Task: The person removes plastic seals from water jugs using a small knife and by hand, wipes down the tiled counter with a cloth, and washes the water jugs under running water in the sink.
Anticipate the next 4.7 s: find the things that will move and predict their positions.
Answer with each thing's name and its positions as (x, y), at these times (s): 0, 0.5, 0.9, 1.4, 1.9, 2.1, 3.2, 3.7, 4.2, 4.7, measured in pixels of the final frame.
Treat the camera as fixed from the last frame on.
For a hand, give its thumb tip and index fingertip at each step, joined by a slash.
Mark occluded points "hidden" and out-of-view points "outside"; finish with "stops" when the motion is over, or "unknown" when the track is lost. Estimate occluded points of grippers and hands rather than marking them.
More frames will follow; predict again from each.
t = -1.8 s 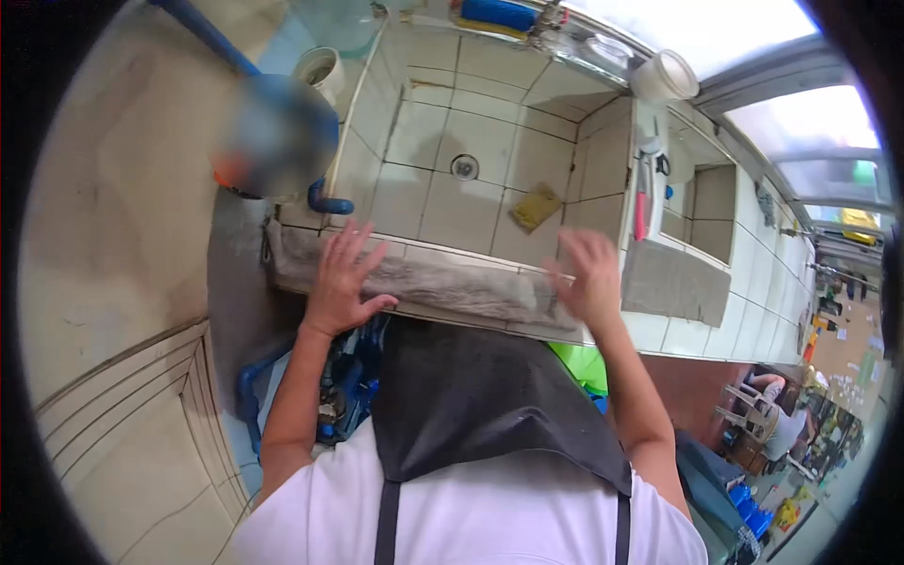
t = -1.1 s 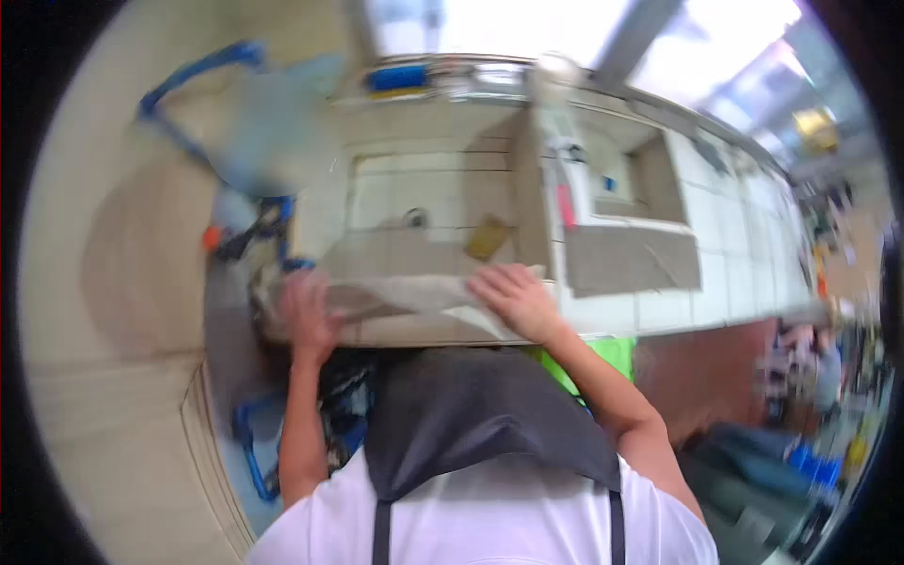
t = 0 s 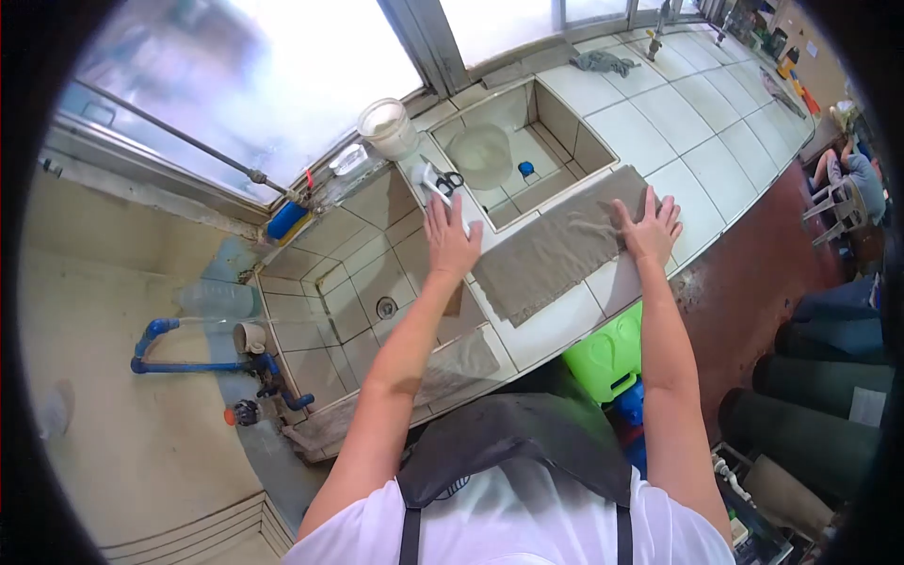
gray-brown wiping cloth: (561, 244) (565, 241) (523, 271) (384, 308) (373, 319) (381, 317) (556, 312) (625, 257) (680, 193) (594, 194)
left hand: (479, 224)/(454, 192) (564, 300)/(553, 244) (506, 284)/(513, 267) (338, 281)/(374, 274) (357, 296)/(353, 299) (359, 294)/(355, 299) (507, 381)/(522, 336) (617, 309)/(635, 269) (700, 226)/(699, 186) (592, 236)/(594, 198)
right hand: (615, 204)/(654, 187) (600, 202)/(626, 167) (539, 256)/(528, 226) (393, 267)/(361, 281) (358, 342)/(350, 316) (363, 335)/(369, 318) (580, 274)/(644, 259) (648, 229)/(679, 222) (698, 155)/(713, 146) (593, 148)/(625, 136)

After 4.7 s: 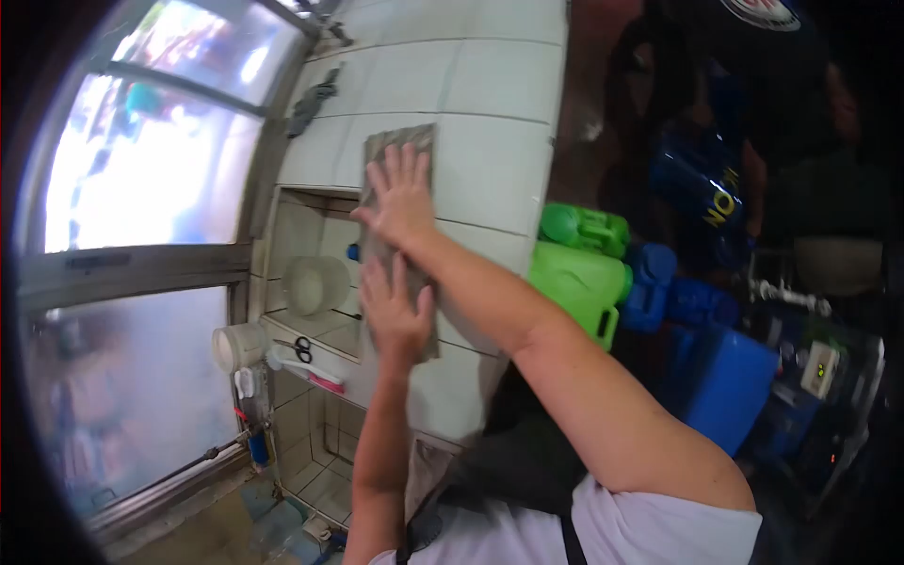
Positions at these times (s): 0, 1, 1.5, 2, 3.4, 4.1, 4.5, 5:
gray-brown wiping cloth: (400, 243) (424, 293) stops
blue water jug: (647, 287) (644, 284) (638, 292) (675, 290) (332, 509) stops
left hand: (427, 290)/(396, 256) (447, 378)/(419, 336) (442, 380)/(412, 337) (441, 377)/(419, 339) (306, 537)/(293, 537) (304, 502)/(291, 499) (308, 509)/(297, 509) (270, 512)/(284, 498)
right hand: (357, 210)/(373, 161) (645, 301)/(660, 305) (630, 305)/(642, 304) (679, 299)/(683, 299) (308, 506)/(312, 488) (317, 510)/(311, 496) (323, 515)/(315, 503) (313, 508)/(324, 505)

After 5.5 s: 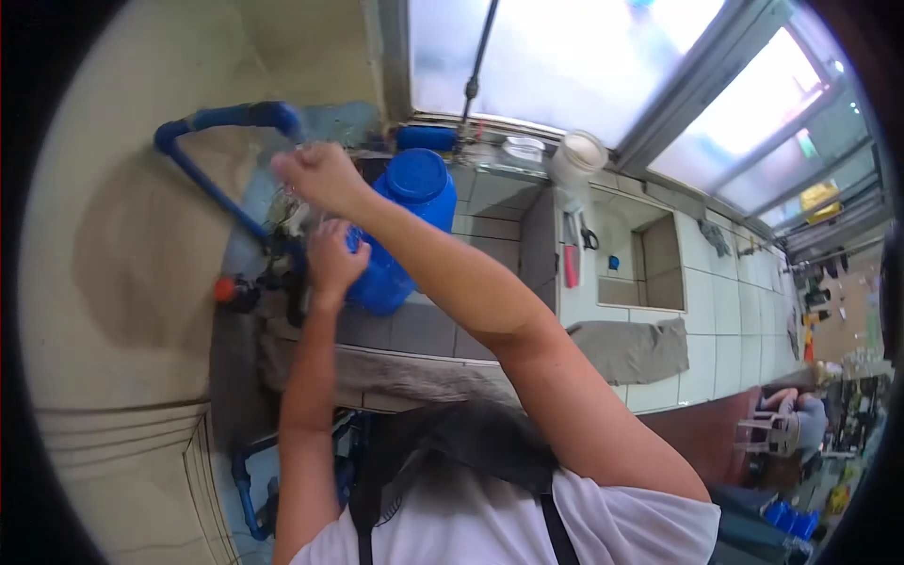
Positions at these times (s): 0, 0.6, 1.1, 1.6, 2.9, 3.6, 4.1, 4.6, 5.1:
blue water jug: (400, 229) (415, 225) (406, 224) (419, 222) (411, 237) (416, 237) (416, 238) (379, 266) (405, 251)
pale soapy sponge: hidden hidden hidden hidden (440, 176) (477, 163) (421, 205) (345, 164) (426, 277)
left hand: (365, 241)/(352, 222) (376, 202)/(372, 192) (346, 214)/(345, 204) (390, 217)/(374, 198) (394, 215)/(373, 207) (396, 214)/(374, 211) (392, 206)/(382, 199) (390, 232)/(354, 212) (363, 235)/(362, 243)
right hand: (288, 170)/(297, 170) (557, 250)/(565, 233) (453, 200)/(466, 162) (563, 130)/(563, 123) (426, 202)/(425, 168) (470, 168)/(478, 172) (409, 217)/(420, 184) (347, 188)/(355, 181) (419, 274)/(432, 245)

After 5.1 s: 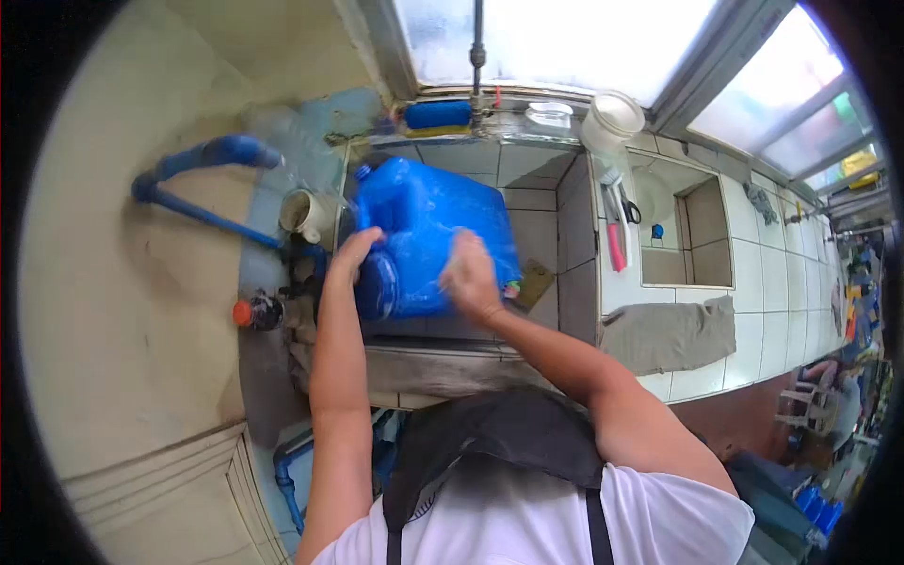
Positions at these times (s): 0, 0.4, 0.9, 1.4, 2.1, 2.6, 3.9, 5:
blue water jug: (431, 240) (448, 232) (457, 252) (463, 235) (429, 234) (396, 234) (466, 231) (462, 278)
pale soapy sponge: (455, 268) (461, 256) (527, 187) hidden hidden hidden (473, 194) (532, 195)
left hand: (383, 229)/(385, 236) (397, 214)/(394, 216) (399, 248)/(398, 237) (420, 223)/(419, 204) (384, 187)/(369, 180) (394, 218)/(370, 211) (410, 250)/(413, 229) (397, 312)/(400, 298)
right hand: (447, 267)/(458, 232) (457, 260)/(463, 232) (519, 186)/(522, 176) (553, 203)/(545, 205) (406, 215)/(423, 200) (331, 190)/(346, 185) (476, 196)/(487, 169) (531, 175)/(534, 179)

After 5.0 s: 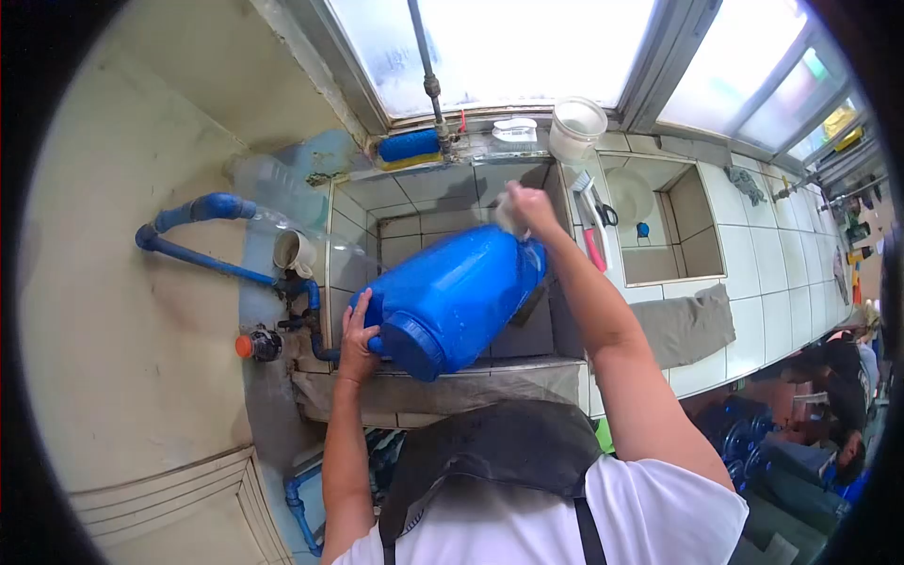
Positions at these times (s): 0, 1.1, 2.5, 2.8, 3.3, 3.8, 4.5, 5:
blue water jug: (449, 299) (414, 243) (436, 315) stops
white plastic tub: (576, 129) (571, 133) (351, 252) (351, 253) (401, 233) (404, 223) (380, 224) (474, 151)
pale soapy sponge: (508, 212) (565, 112) (351, 256) (354, 258) hidden hidden (385, 226) hidden
clear plastic bottle: (280, 191) (280, 191) (280, 191) (270, 173) (344, 174) (314, 186) (299, 171) (276, 195)
left hand: (388, 337)/(390, 324) (362, 234)/(353, 210) (270, 209)/(251, 205) (291, 174)/(239, 170) (341, 198)/(356, 153) (333, 203)/(369, 186) (317, 195)/(286, 149) (387, 282)/(377, 242)
right hand: (505, 192)/(510, 195) (549, 117)/(571, 117) (383, 263)/(381, 262) (383, 266)/(382, 266) (406, 252)/(407, 254) (407, 245)/(408, 248) (396, 252)/(400, 254) (472, 171)/(470, 174)

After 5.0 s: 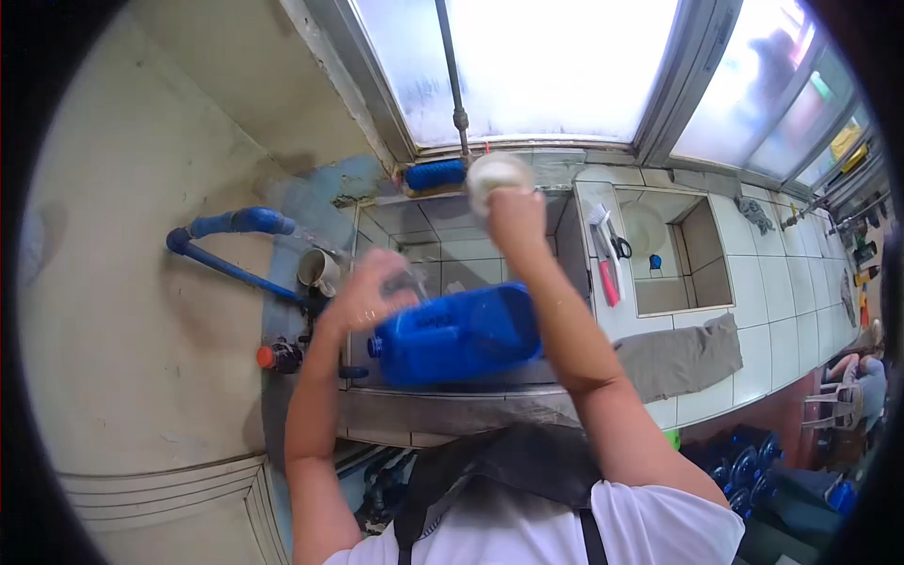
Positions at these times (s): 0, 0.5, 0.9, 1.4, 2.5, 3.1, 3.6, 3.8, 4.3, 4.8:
blue water jug: (459, 335) (441, 321) (421, 316) (428, 306) (438, 266) (423, 291) (418, 305) stops
white plastic tub: (499, 184) (602, 163) stops
small white scrub brush: (535, 163) (535, 163) (535, 163) (464, 279) (547, 167) stops
left hand: (412, 305)/(403, 266) (390, 303)/(400, 287) (394, 282)/(396, 247) (395, 269)/(386, 242) (390, 248)/(363, 238) (424, 288)/(418, 311) (389, 262)/(376, 233) (382, 233)/(352, 235) (396, 262)/(380, 225) (400, 263)/(371, 227)
right hand: (496, 202)/(494, 205) (597, 173)/(594, 174) (488, 244)/(486, 237) (459, 287)/(458, 272) (356, 262)/(352, 251) (392, 273)/(413, 258) (414, 313)/(418, 290) (413, 312)/(424, 295) (419, 308)/(426, 286) (417, 311)/(425, 294)

